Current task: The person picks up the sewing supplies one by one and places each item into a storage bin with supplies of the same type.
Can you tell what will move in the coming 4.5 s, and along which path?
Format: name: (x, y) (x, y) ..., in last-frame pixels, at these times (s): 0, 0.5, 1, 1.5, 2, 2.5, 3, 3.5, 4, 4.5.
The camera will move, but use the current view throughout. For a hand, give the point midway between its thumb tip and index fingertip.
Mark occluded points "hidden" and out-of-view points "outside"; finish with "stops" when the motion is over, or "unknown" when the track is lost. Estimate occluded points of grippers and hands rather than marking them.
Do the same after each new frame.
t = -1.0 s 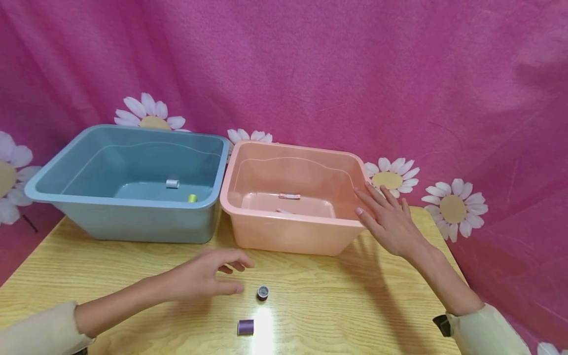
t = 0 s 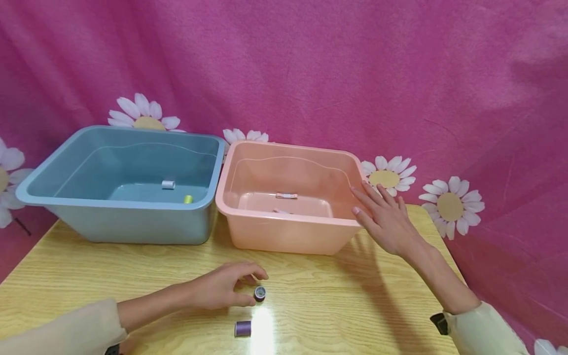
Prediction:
dark brown thread spool: (260, 294) (260, 294) (260, 294) (260, 295) (251, 291) (242, 283) (235, 276) (226, 268) (218, 250) (191, 201)
left hand: (268, 285) (269, 291) (269, 292) (269, 292) (261, 290) (251, 281) (244, 275) (236, 267) (225, 250) (199, 204)

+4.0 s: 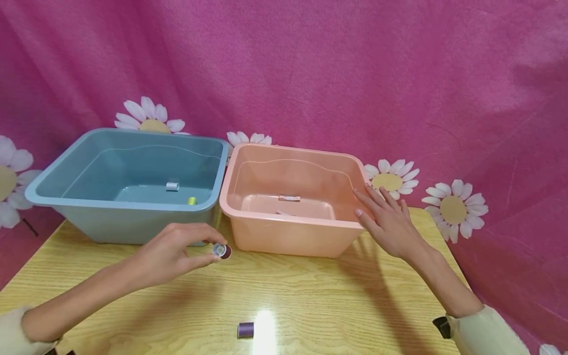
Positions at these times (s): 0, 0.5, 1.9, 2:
dark brown thread spool: (222, 250) (195, 202) (170, 168) (170, 169)
left hand: (228, 251) (203, 205) (179, 172) (179, 172)

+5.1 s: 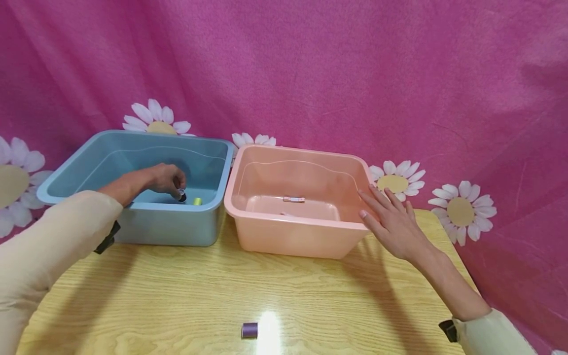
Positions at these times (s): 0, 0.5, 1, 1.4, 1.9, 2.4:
left hand: (191, 194) (192, 196) (194, 197) (194, 196) (194, 190) (189, 178)

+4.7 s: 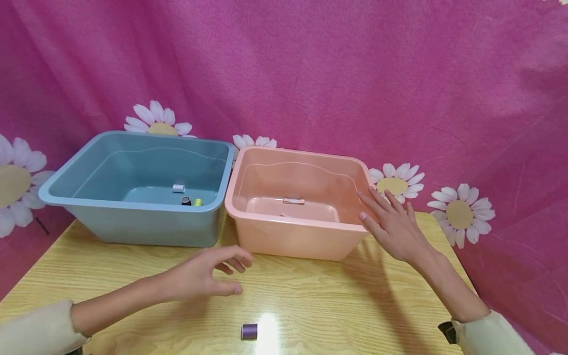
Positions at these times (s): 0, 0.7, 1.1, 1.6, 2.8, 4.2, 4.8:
purple thread spool: (249, 332) (249, 332) (249, 332) (249, 332) (248, 328) (242, 285) (220, 238)
left hand: (254, 272) (259, 299) (260, 310) (262, 314) (256, 322) (250, 282) (227, 240)

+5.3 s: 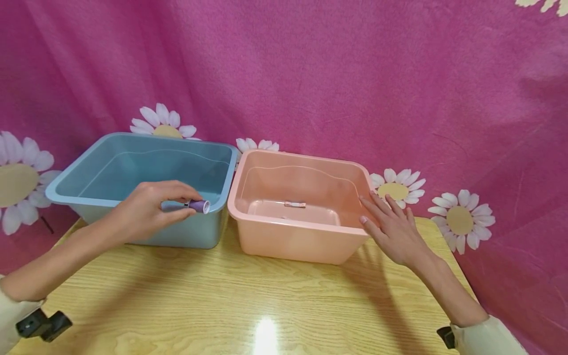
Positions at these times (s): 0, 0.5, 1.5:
purple thread spool: (200, 206) (185, 188) (172, 178)
left hand: (206, 208) (192, 191) (180, 180)

